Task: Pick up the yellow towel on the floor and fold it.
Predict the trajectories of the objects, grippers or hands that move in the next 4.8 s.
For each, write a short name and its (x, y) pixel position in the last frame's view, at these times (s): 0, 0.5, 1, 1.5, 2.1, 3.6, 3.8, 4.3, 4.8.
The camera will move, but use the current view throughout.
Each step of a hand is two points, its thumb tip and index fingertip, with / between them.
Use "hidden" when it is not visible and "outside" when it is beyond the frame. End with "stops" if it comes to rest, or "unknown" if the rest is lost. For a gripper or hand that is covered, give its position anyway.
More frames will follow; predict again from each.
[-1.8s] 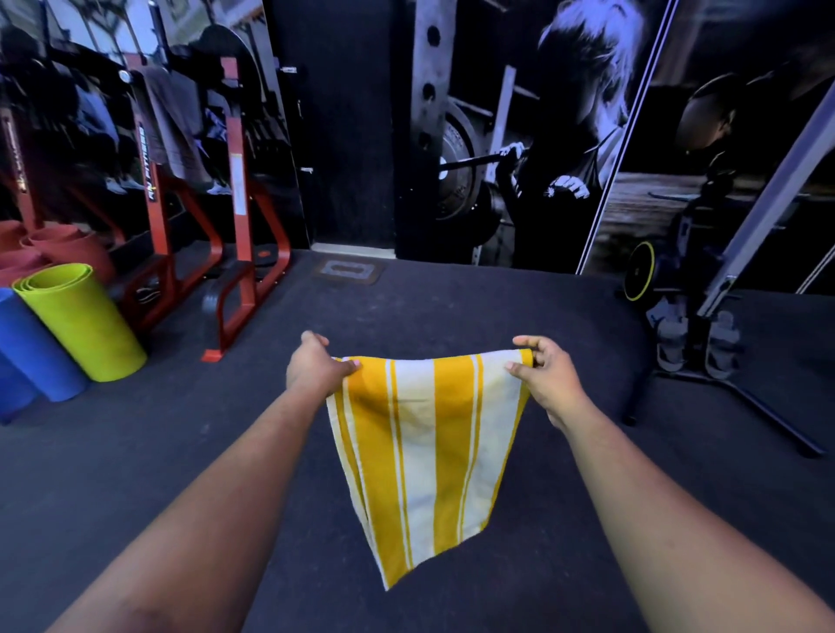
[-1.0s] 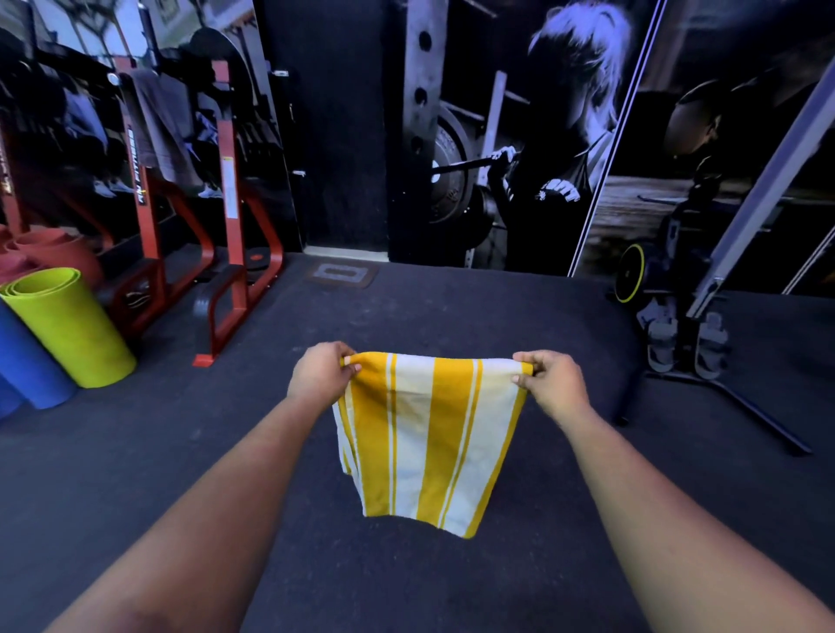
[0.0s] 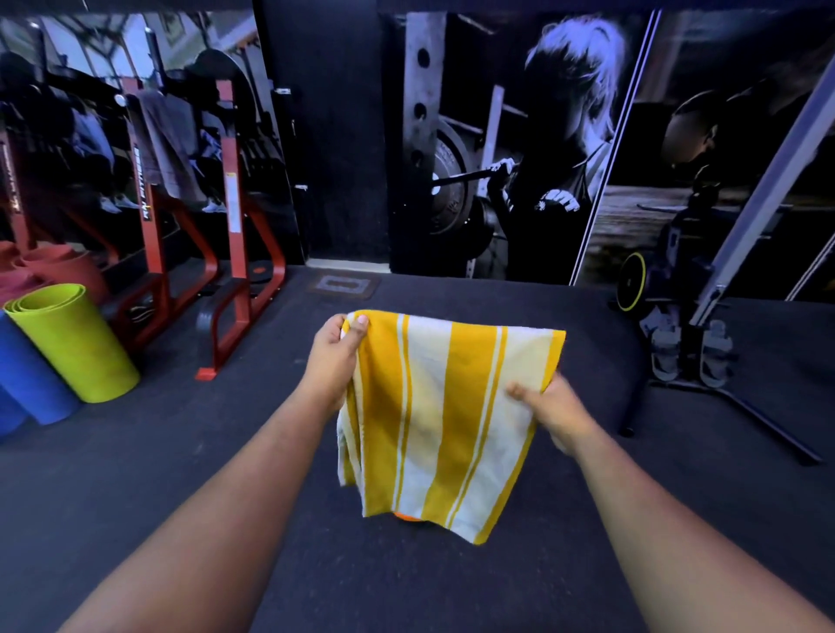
yellow and white striped towel: (441, 420) (451, 411) (429, 451) (433, 447) (442, 405) (445, 386) (450, 378) (445, 391) (421, 421)
left hand: (367, 314)/(370, 333) (379, 369)/(383, 365) (369, 373)/(364, 381) (366, 410)/(354, 367) (360, 353)/(355, 353) (357, 325)/(358, 320) (357, 327)/(361, 325) (375, 354)/(343, 333) (360, 378)/(343, 342)
right hand: (506, 382)/(514, 362) (534, 357)/(522, 361) (507, 398)/(506, 394) (515, 422)/(511, 383) (526, 359)/(536, 349) (534, 332)/(529, 332) (537, 316)/(533, 309) (515, 356)/(539, 340) (492, 400)/(493, 361)

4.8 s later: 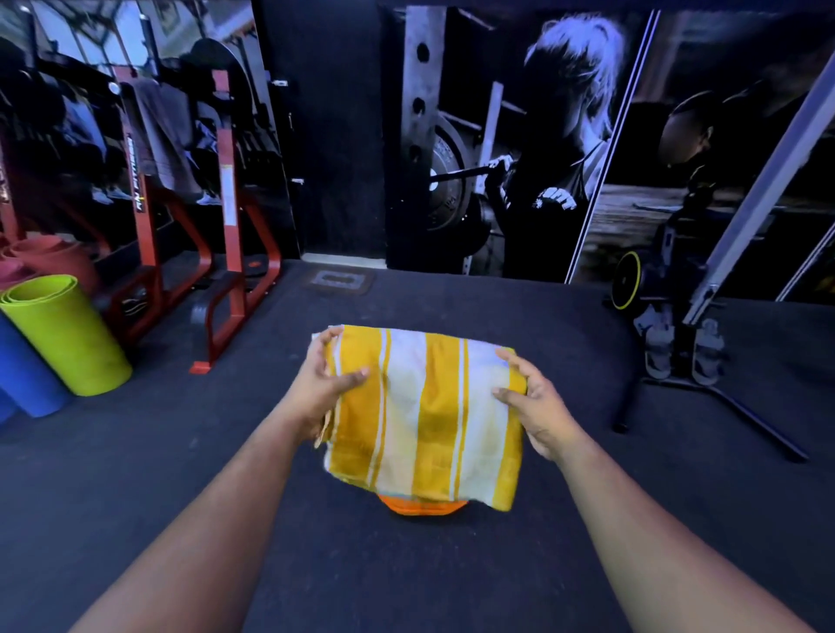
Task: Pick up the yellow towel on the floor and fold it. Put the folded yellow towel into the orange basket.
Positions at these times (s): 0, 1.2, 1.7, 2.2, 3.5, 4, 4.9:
yellow and white striped towel: (424, 415) (419, 404) (428, 417) (424, 438) (425, 477) (424, 470) (409, 387)
left hand: (363, 372)/(346, 336) (363, 376)/(376, 363) unknown
right hand: (494, 395)/(495, 356) (470, 394)/(463, 373) (468, 408)/(449, 394) (457, 443)/(447, 435) (427, 475)/(435, 464) (427, 474)/(435, 461) (398, 393)/(412, 384)

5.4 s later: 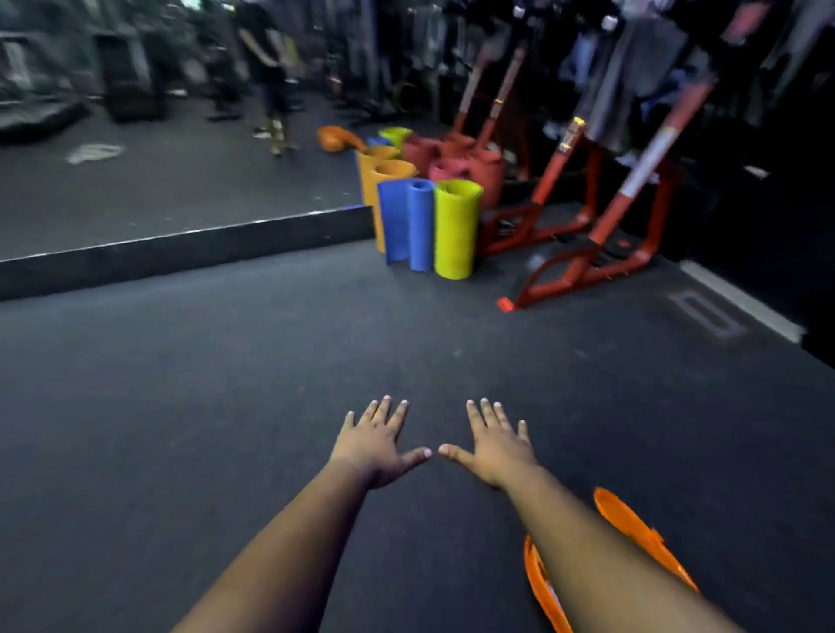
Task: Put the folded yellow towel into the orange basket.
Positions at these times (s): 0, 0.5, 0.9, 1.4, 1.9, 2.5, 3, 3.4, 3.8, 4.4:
left hand: (435, 449)/(403, 396) (65, 446)/(16, 406) outside outside outside outside unknown
right hand: (438, 444)/(472, 397) (123, 421)/(172, 352) outside outside outside outside unknown

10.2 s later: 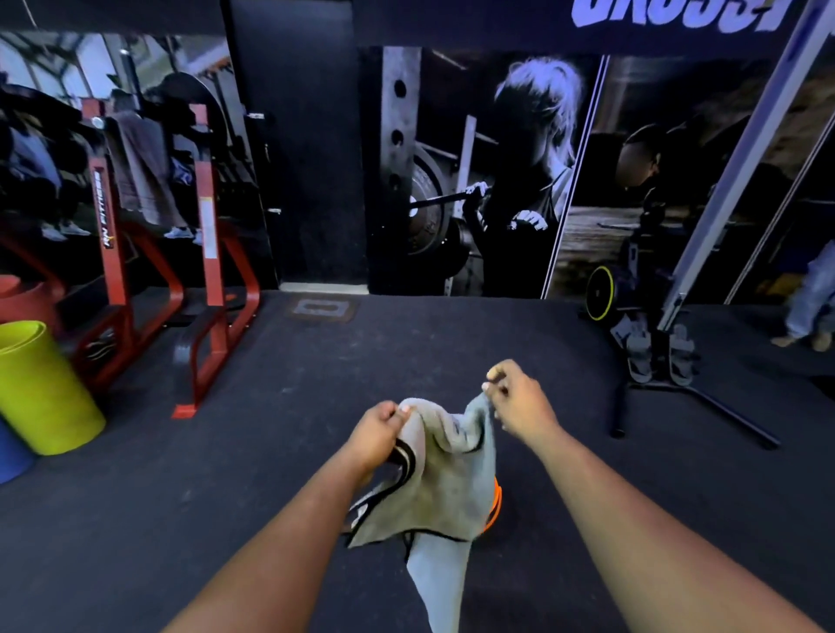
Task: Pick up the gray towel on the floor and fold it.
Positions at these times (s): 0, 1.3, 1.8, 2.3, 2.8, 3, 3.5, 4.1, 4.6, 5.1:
gray towel with black trim: (437, 486) (452, 499) (470, 499) (451, 485) (430, 500) (436, 497) (471, 518) (431, 487) (462, 529) (470, 523)
left hand: (406, 407)/(398, 427) (427, 416)/(427, 440) (384, 431)/(381, 418) (423, 372)/(421, 345) (432, 414)/(433, 371) (438, 383)/(418, 377) (430, 427)/(426, 417) (362, 372)/(370, 380) (474, 439)/(473, 431) (463, 419)/(463, 408)
right hand: (483, 384)/(489, 384) (483, 394)/(481, 414) (548, 391)/(559, 396) (473, 427)/(476, 405) (450, 442)/(467, 426) (469, 433)/(471, 431) (484, 393)/(496, 411) (529, 486)/(560, 487) (474, 412)/(481, 424) (481, 434)/(487, 439)

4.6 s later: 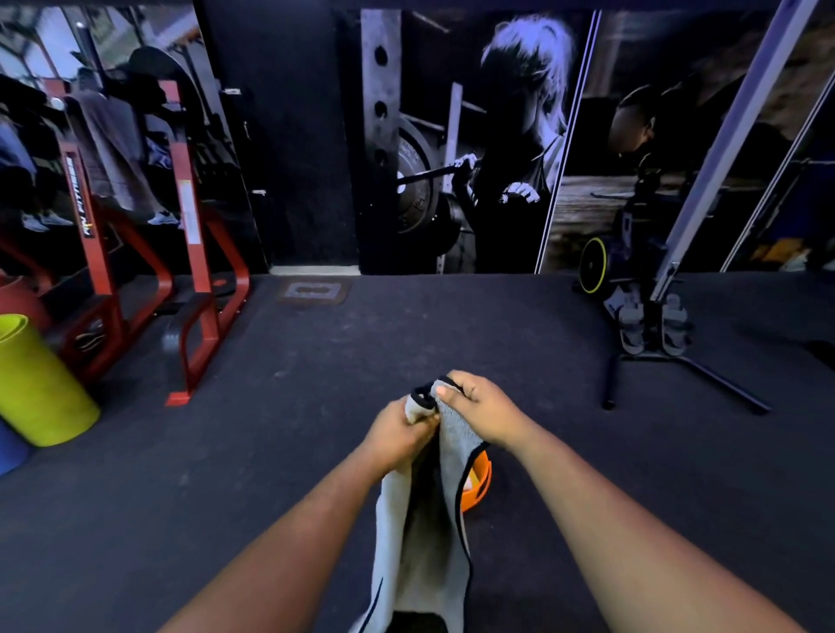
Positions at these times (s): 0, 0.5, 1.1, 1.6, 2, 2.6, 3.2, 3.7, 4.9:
gray towel with black trim: (425, 509) (434, 503) (425, 503) (428, 496) (433, 497) (413, 461) (454, 437) (462, 442) (481, 422)
left hand: (439, 419)/(439, 411) (427, 400)/(429, 389) (394, 390)/(397, 402) (410, 392)/(421, 390) (421, 409)/(425, 396) (333, 372)/(336, 362) (407, 310)/(397, 322) (440, 313)/(444, 311) (444, 420)/(462, 422)
right hand: (438, 392)/(445, 403) (447, 413)/(453, 418) (464, 410)/(450, 398) (439, 386)/(439, 391) (434, 385)/(436, 393) (509, 388)/(523, 384) (529, 300)/(536, 300) (459, 411)/(461, 396) (474, 323)/(493, 316)

